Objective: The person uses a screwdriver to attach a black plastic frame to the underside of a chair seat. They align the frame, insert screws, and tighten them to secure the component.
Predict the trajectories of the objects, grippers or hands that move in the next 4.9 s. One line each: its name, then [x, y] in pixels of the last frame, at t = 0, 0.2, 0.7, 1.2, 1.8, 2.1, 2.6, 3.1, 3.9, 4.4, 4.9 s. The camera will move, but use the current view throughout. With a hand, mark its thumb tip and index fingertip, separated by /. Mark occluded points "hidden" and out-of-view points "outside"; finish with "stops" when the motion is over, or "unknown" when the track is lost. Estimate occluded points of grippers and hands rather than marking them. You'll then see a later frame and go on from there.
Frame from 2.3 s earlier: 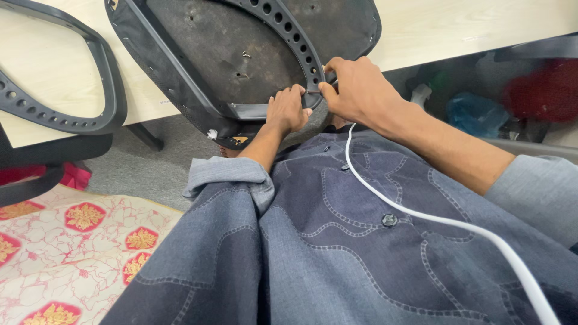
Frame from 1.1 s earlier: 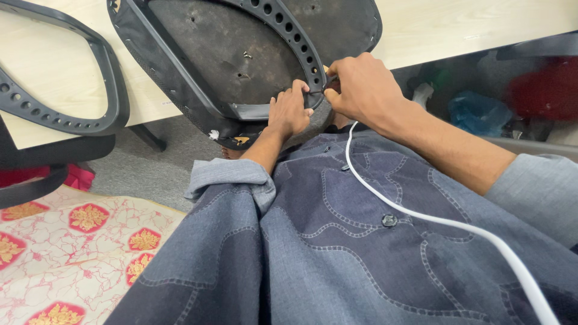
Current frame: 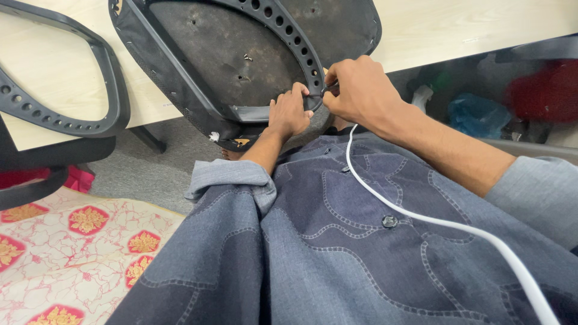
red and black screwdriver: [329, 88] [328, 89] [326, 93] [336, 85] [348, 77] [345, 76] [342, 73] [339, 73] [339, 72] [347, 75] [365, 52]
black plastic armrest frame: [232, 47] [232, 47] [233, 46] [234, 48] [231, 53] [231, 53] [231, 53] [231, 53] [239, 49] [241, 45] [250, 42]
left hand: [311, 115]/[304, 93] [311, 115]/[304, 93] [311, 114]/[304, 95] [312, 113]/[305, 94] [294, 99]/[297, 85] [294, 95]/[294, 98] [292, 94]/[289, 95] [244, 66]/[244, 68] [292, 109]/[278, 98] [296, 123]/[281, 106] [322, 102]/[303, 91]
right hand: [330, 91]/[330, 81] [333, 93]/[325, 85] [328, 98]/[335, 87] [341, 88]/[346, 73] [354, 79]/[356, 65] [351, 80]/[354, 65] [348, 77]/[350, 61] [344, 78]/[348, 62] [346, 77]/[346, 63] [352, 83]/[355, 67] [368, 59]/[370, 42]

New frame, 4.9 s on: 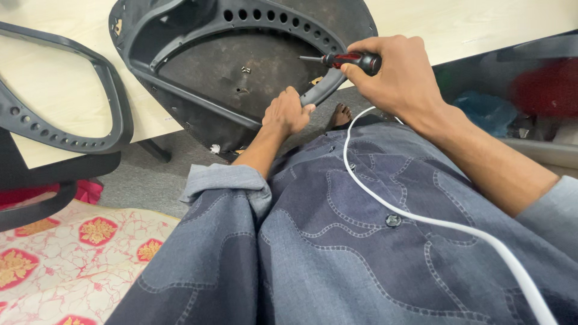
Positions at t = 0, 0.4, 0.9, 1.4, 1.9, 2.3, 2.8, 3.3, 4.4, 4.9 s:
red and black screwdriver: [343, 60] [341, 74] [294, 96] [284, 100] [281, 104] [267, 104] [261, 109] [263, 105] [260, 107] [269, 110]
black plastic armrest frame: [235, 56] [238, 53] [228, 55] [227, 55] [229, 54] [231, 55] [230, 53] [235, 53] [242, 52] [250, 55]
left hand: [313, 108]/[294, 99] [301, 98]/[293, 86] [259, 109]/[253, 110] [273, 120]/[256, 107] [275, 120]/[259, 107] [275, 121]/[259, 109] [275, 108]/[273, 101] [274, 111]/[270, 99] [266, 102]/[256, 103] [262, 121]/[266, 104]
right hand: [346, 68]/[349, 50] [344, 79]/[344, 61] [299, 102]/[297, 83] [288, 104]/[284, 94] [288, 107]/[281, 100] [284, 108]/[278, 103] [276, 107]/[274, 106] [272, 113]/[258, 102] [333, 102]/[320, 79] [336, 111]/[322, 85]

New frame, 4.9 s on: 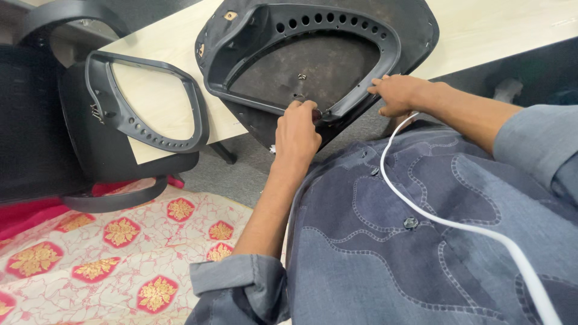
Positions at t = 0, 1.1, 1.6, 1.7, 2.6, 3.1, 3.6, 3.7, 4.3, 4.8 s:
left hand: [309, 125]/[314, 109] [320, 127]/[324, 116] [328, 116]/[314, 102] [321, 124]/[321, 105] [330, 114]/[315, 111] [320, 119]/[326, 103] [329, 113]/[318, 97] [316, 120]/[320, 97] [325, 115]/[312, 103] [324, 111]/[313, 106]
right hand: [385, 113]/[372, 87] [385, 115]/[372, 91] [385, 116]/[372, 92] [385, 116]/[372, 92] [384, 116]/[371, 92] [384, 116]/[369, 93] [383, 117]/[370, 93] [382, 117]/[369, 93] [383, 117]/[369, 92] [374, 123]/[353, 105]

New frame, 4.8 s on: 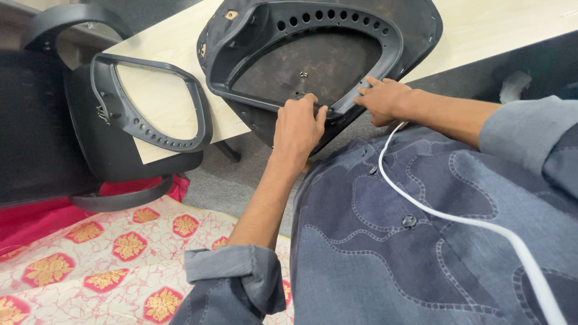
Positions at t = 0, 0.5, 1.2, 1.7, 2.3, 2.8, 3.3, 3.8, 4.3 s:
left hand: [325, 107]/[315, 102] [318, 117]/[316, 100] [315, 129]/[322, 112] [328, 120]/[322, 93] [332, 120]/[318, 99] [333, 114]/[317, 100] [329, 112]/[318, 100] [322, 125]/[325, 110] [321, 125]/[322, 98]
right hand: [378, 117]/[357, 99] [375, 118]/[341, 104] stops

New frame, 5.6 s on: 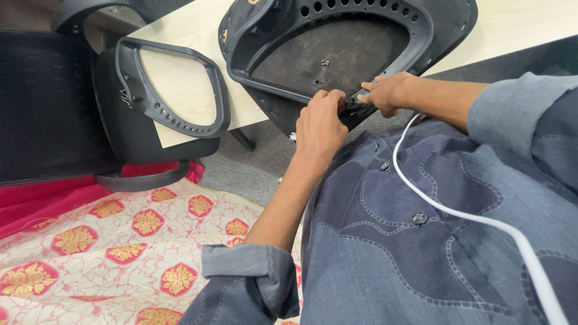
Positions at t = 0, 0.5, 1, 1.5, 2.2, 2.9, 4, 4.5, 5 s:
left hand: [337, 117]/[341, 102] [336, 119]/[342, 97] [347, 108]/[337, 96] [348, 108]/[339, 98] [347, 107]/[336, 91] [338, 113]/[336, 95] [346, 116]/[338, 97] [345, 111]/[337, 103] [343, 112]/[336, 94]

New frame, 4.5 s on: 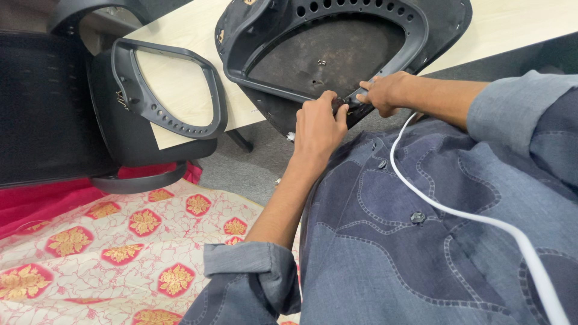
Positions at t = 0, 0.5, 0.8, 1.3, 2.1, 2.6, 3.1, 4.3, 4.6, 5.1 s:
red and black screwdriver: [338, 105] [340, 103] [333, 104] [317, 115] [311, 130] stops
black plastic armrest frame: [324, 46] [324, 46] [324, 48] [326, 52] [329, 54] [330, 54] [333, 57] [337, 62] stops
left hand: [343, 108]/[334, 100] [341, 109]/[334, 92] [341, 101]/[328, 99] [311, 111]/[306, 114] [308, 131]/[302, 129] [313, 129]/[306, 125] [313, 127]/[306, 125] [308, 125]/[301, 122] [309, 125]/[301, 123] [311, 127]/[305, 124]
right hand: [392, 107]/[358, 98] [390, 107]/[359, 99] [385, 110]/[361, 101] [378, 112]/[359, 88] [358, 121]/[356, 101] [361, 115]/[355, 101] [363, 120]/[357, 105] [356, 117]/[358, 112] [357, 120]/[360, 116] [358, 118]/[365, 114]

